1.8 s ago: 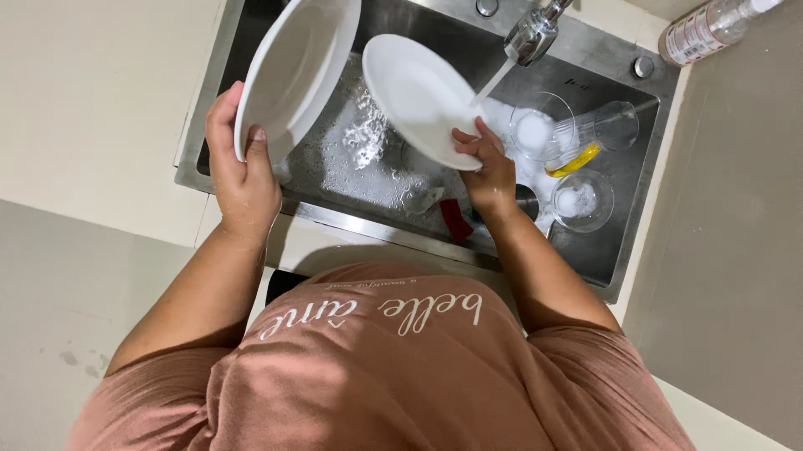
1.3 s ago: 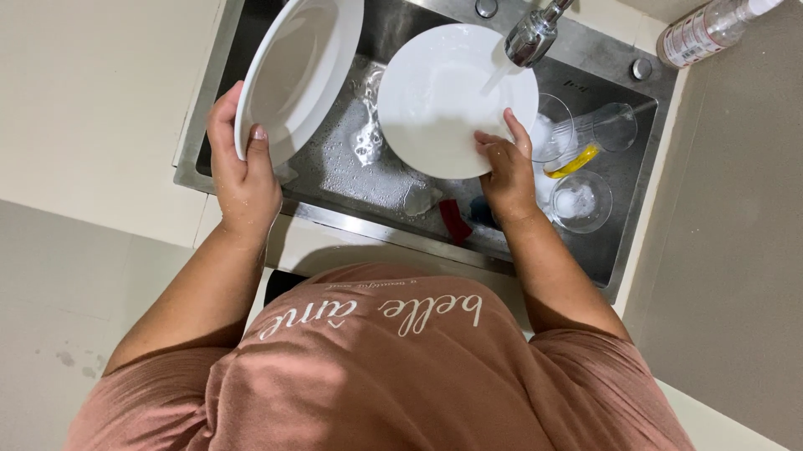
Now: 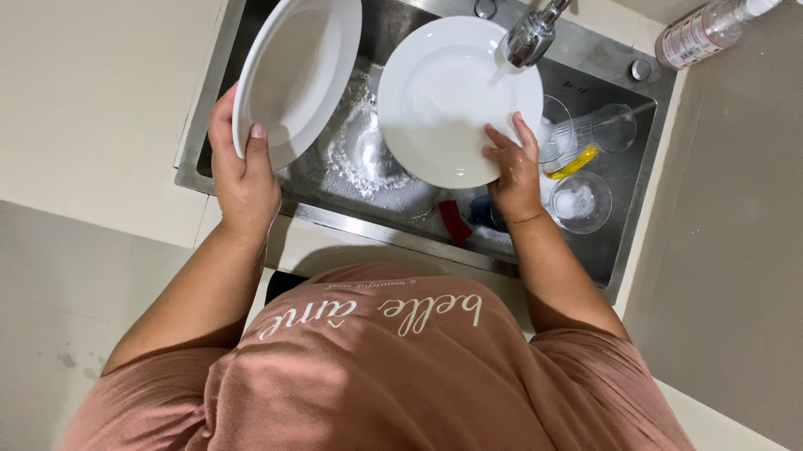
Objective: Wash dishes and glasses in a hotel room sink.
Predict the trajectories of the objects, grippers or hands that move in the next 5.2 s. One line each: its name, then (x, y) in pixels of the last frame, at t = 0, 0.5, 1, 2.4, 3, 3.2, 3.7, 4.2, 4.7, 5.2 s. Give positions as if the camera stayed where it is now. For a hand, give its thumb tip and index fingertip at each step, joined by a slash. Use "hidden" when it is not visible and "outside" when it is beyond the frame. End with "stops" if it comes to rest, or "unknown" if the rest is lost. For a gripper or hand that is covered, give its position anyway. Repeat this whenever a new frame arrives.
white deep plate: (297, 73) (296, 70) (294, 72) (343, 47) (368, 41) (370, 56) (317, 71) (320, 78) (309, 73) (315, 85)
white rimmed plate: (460, 101) (434, 111) (458, 112) (421, 95) (418, 99) (426, 91) (423, 107) (448, 107) (419, 106) (445, 120)
left hand: (258, 127)/(242, 89) (256, 128)/(240, 89) (256, 128)/(240, 90) (341, 102)/(313, 77) (349, 108)/(337, 76) (340, 115)/(332, 85) (294, 108)/(281, 77) (295, 106)/(287, 83) (284, 108)/(275, 80) (290, 113)/(282, 89)
right hand: (485, 156)/(487, 154) (465, 164)/(469, 154) (484, 157)/(482, 152) (459, 138)/(465, 108) (459, 101)/(457, 101) (475, 91)/(458, 104) (480, 125)/(477, 110) (503, 121)/(504, 103) (476, 138)/(473, 125) (503, 134)/(500, 127)

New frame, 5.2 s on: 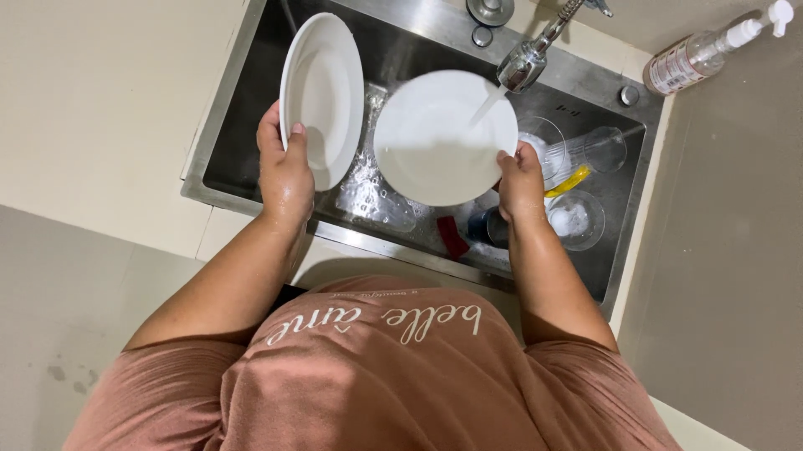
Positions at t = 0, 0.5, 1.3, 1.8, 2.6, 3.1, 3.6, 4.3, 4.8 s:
white deep plate: (321, 100) (326, 106) (355, 101) (328, 62) (321, 67) (295, 66) (295, 72) (287, 74) (290, 77)
white rimmed plate: (445, 137) (443, 121) (455, 129) (441, 123) (429, 108) (408, 107) (439, 134) (429, 123) (439, 108)
left hand: (296, 126)/(289, 103) (285, 124)/(293, 118) (318, 116)/(317, 111) (293, 108)/(281, 83) (279, 123)/(270, 85) (257, 122)/(241, 90) (257, 121)/(241, 91) (255, 126)/(238, 95) (258, 131)/(239, 99)
right hand: (501, 152)/(498, 145) (499, 151)/(500, 141) (507, 163)/(508, 152) (484, 169)/(483, 156) (479, 148)/(477, 140) (468, 111)/(452, 103) (472, 139)/(473, 118) (464, 150)/(441, 124) (474, 115)/(468, 98)

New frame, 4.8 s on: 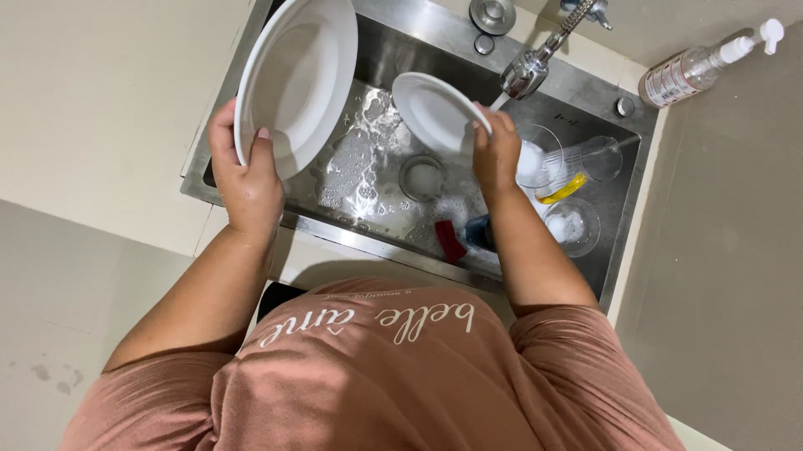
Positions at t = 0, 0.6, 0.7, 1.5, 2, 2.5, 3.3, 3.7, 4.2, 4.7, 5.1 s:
white deep plate: (296, 83) (294, 85) (295, 85) (291, 87) (290, 90) (291, 91) (296, 99) (289, 98) (328, 112) (317, 111) (304, 100)
white rimmed plate: (440, 116) (437, 128) (435, 120) (462, 143) (430, 143) (470, 134) (454, 118) (455, 103) (486, 131) (447, 144) (428, 133)
left hand: (263, 134)/(245, 102) (262, 133)/(243, 103) (261, 133)/(243, 102) (257, 134)/(242, 105) (255, 136)/(239, 106) (257, 141)/(243, 112) (263, 144)/(248, 116) (257, 144)/(242, 117) (294, 150)/(282, 118) (286, 152)/(273, 120) (275, 147)/(259, 117)
right hand: (475, 125)/(469, 108) (483, 125)/(484, 123) (480, 126)/(481, 124) (498, 152)/(495, 147) (488, 157)/(481, 146) (521, 157)/(519, 149) (510, 133)/(510, 129) (501, 121)/(503, 116) (530, 151)/(528, 148) (502, 154)/(505, 154) (486, 136)/(497, 134)

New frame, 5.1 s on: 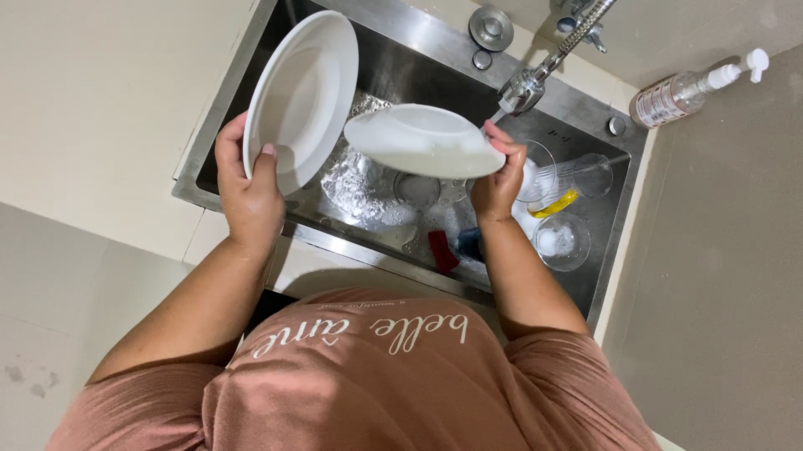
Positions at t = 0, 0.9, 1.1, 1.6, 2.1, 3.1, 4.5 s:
white deep plate: (301, 103) (310, 100) (320, 97) (341, 105) (329, 104) (333, 99) (383, 114)
white rimmed plate: (424, 140) (437, 116) (402, 132) (374, 136) (348, 130) (348, 120) (400, 136)
left hand: (269, 149)/(254, 118) (275, 147)/(258, 117) (300, 146)/(276, 121) (317, 155)/(300, 133) (302, 154)/(287, 136) (297, 147)/(280, 128) (347, 149)/(337, 126)
right hand: (481, 146)/(492, 144) (457, 148)/(452, 131) (434, 157)/(432, 144) (417, 156)/(409, 149) (483, 119)/(471, 126) (479, 163)/(481, 165) (595, 81)/(605, 59)

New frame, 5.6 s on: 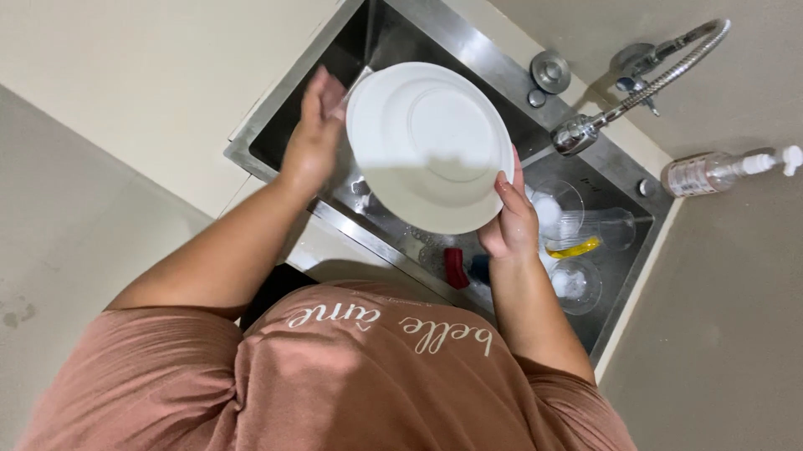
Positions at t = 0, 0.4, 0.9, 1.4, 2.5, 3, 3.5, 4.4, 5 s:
white deep plate: (430, 148) (433, 154) (606, 106) (541, 175) (496, 163) (423, 28) outside outside outside
white rimmed plate: (358, 83) (383, 79) (417, 77) outside outside outside outside outside outside
left hand: (339, 108)/(335, 77) (358, 107)/(367, 107) (374, 84)/(375, 81) (379, 12)/(385, 3) outside outside outside outside (362, 145)/(380, 148)
right hand: (499, 176)/(505, 143) (480, 193)/(479, 167) (611, 220)/(638, 208) (580, 245)/(596, 239) (533, 229)/(536, 209) (480, 160)/(485, 145) (442, 61)/(460, 58) (464, 143)/(470, 135) (589, 170)/(589, 163)

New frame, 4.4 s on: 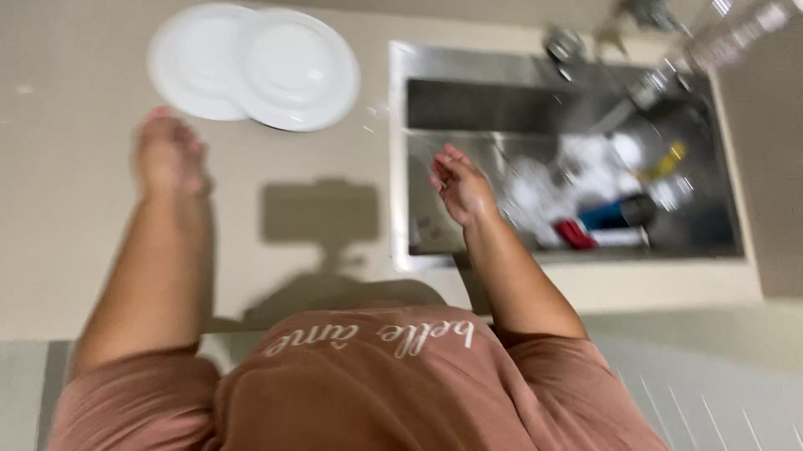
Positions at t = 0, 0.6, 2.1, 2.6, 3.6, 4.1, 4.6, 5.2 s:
clear martini glass: (624, 148) (624, 148) (536, 107) (493, 112) (517, 135) (518, 132) (489, 137) (473, 132)
left hand: (165, 115)/(168, 112) (367, 221)/(381, 214) (386, 217)/(397, 213) (394, 213)/(403, 207) (458, 133)/(443, 120) (503, 91)/(507, 90) (443, 74)/(439, 77) (430, 95)/(436, 106)
right hand: (448, 156)/(449, 145) (573, 100)/(570, 94) (525, 135)/(523, 133) (520, 118)/(518, 115) (551, 130)/(549, 127) (525, 146)/(525, 145) (523, 138)/(521, 135) (510, 146)/(509, 144)

